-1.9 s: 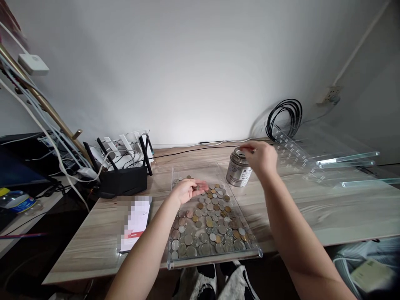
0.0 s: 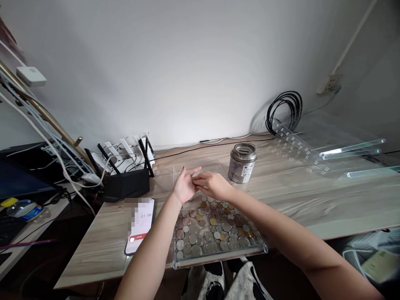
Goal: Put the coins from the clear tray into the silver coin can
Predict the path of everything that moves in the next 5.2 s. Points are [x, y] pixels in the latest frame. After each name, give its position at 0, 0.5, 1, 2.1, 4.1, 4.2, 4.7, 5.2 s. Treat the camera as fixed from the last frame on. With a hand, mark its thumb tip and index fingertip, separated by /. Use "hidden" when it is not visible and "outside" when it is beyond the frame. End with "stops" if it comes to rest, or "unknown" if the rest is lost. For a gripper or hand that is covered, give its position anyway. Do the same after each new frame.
small handful of coins: [194, 180] [245, 149] hidden hidden hidden hidden hidden hidden
small handful of coins: hidden hidden hidden [219, 229] hidden [234, 224] [194, 187] [196, 190]
left hand: [185, 167]/[201, 167] [200, 179]/[202, 179] [204, 192]/[205, 191] [204, 190]/[205, 186] [211, 191]/[213, 190] [211, 189]/[214, 192] [199, 177]/[203, 187] [201, 185]/[205, 183]
right hand: [199, 186]/[194, 188] [245, 147]/[245, 148] [229, 198]/[223, 194] [230, 246]/[216, 233] unknown

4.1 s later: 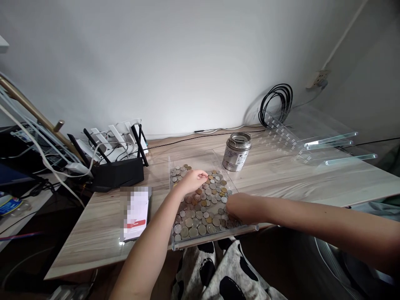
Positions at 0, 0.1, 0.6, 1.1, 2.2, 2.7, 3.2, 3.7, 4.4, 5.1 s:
small handful of coins: hidden [229, 207] [191, 175] [192, 178] [194, 179] [196, 173] [192, 177] stops
left hand: [208, 178]/[209, 177] [208, 176]/[210, 178] [196, 164]/[200, 174] [197, 172]/[201, 171] [201, 170]/[201, 171] [200, 167]/[200, 171] [199, 169]/[200, 171] [203, 172]/[200, 174] [201, 171]/[201, 170] [199, 173]/[202, 169]

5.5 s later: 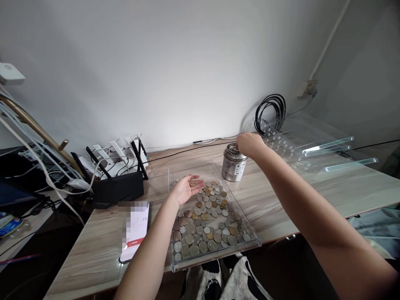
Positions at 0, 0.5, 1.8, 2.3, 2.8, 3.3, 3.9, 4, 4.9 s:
small handful of coins: hidden hidden hidden [187, 228] [189, 240] [209, 235] [218, 227] [219, 230] [195, 191]
left hand: [192, 176]/[199, 177] [187, 170]/[201, 174] [186, 178]/[191, 176] [187, 178]/[191, 176] [188, 178]/[192, 177] [190, 179]/[193, 177] [191, 180]/[194, 178] [191, 180]/[195, 178] [200, 180]/[207, 186]
right hand: [241, 147]/[238, 147] [197, 186]/[197, 190] [193, 233]/[185, 220] [193, 251]/[191, 235] [200, 249]/[192, 249] [220, 245]/[210, 243] [231, 236]/[211, 232] [232, 239]/[213, 234] [200, 195]/[199, 198]

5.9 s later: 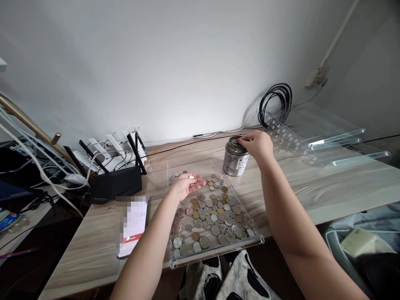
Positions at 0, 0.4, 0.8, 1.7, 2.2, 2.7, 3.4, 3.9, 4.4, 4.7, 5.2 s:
small handful of coins: [191, 179] [192, 180] [192, 183] [195, 182] [193, 183] [198, 179] [193, 180] [193, 176] [240, 140] hidden hidden
left hand: [197, 181]/[201, 177] [194, 176]/[200, 174] [197, 177]/[200, 177] [200, 177]/[201, 178] [201, 180]/[201, 178] [198, 177]/[201, 178] [195, 173]/[202, 174] [185, 163]/[203, 169] [186, 171]/[190, 170] [189, 185]/[193, 181] [184, 188]/[185, 184]
right hand: [239, 140]/[240, 141] [218, 154]/[215, 151] [217, 154]/[213, 155] [202, 172]/[201, 173] [240, 140]/[238, 139] [206, 167]/[205, 167] [239, 141]/[236, 138] [203, 171]/[200, 173] [242, 141]/[239, 138] [212, 172]/[207, 170] [213, 187]/[210, 184]

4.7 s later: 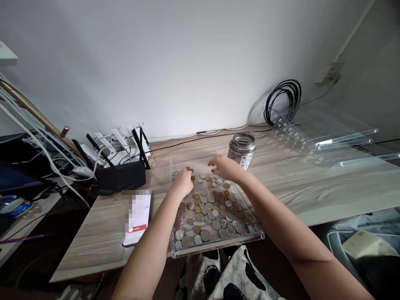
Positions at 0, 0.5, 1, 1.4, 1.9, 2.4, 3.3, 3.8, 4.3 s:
handful of mixed coins: hidden hidden [191, 183] [191, 186] [191, 188] [201, 181] [181, 173] [178, 172] [184, 171]
left hand: [191, 180]/[195, 177] [186, 183]/[187, 179] [193, 190]/[193, 180] [191, 193]/[192, 189] [187, 196]/[192, 195] [204, 187]/[205, 185] [183, 165]/[181, 169] [178, 168]/[180, 165] [183, 167]/[186, 164]
right hand: [215, 168]/[210, 166] [215, 183]/[212, 179] [228, 213]/[218, 208] [228, 219]/[221, 216] [226, 222]/[218, 218] [224, 224]/[215, 219] [201, 185]/[201, 181] [211, 195]/[203, 189] [208, 205]/[199, 197]

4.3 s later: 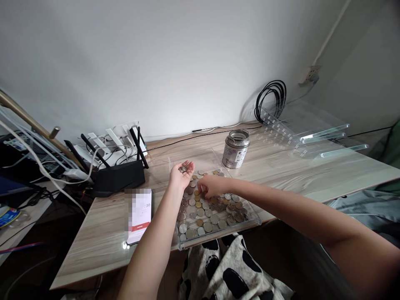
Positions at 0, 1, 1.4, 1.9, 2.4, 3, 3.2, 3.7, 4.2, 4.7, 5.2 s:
handful of mixed coins: [184, 168] [188, 171] [193, 171] [195, 170] [197, 173] [199, 173] [197, 170] [195, 172] [194, 171] [191, 171] [194, 173]
left hand: [183, 164]/[186, 161] [190, 167]/[194, 164] [194, 164]/[200, 167] [196, 168]/[199, 165] [199, 167]/[202, 167] [201, 171]/[204, 168] [198, 167]/[200, 164] [198, 165]/[204, 167] [195, 166]/[200, 164] [190, 163]/[196, 164] [197, 168]/[201, 165]
right hand: [209, 199]/[200, 192] [211, 143]/[209, 144] [238, 135]/[238, 135] [203, 162]/[200, 163] [207, 158]/[202, 154] [241, 133]/[238, 132] [225, 139]/[222, 138] [223, 142]/[221, 141] [242, 135]/[238, 133] [200, 172]/[197, 174] [242, 133]/[239, 133]

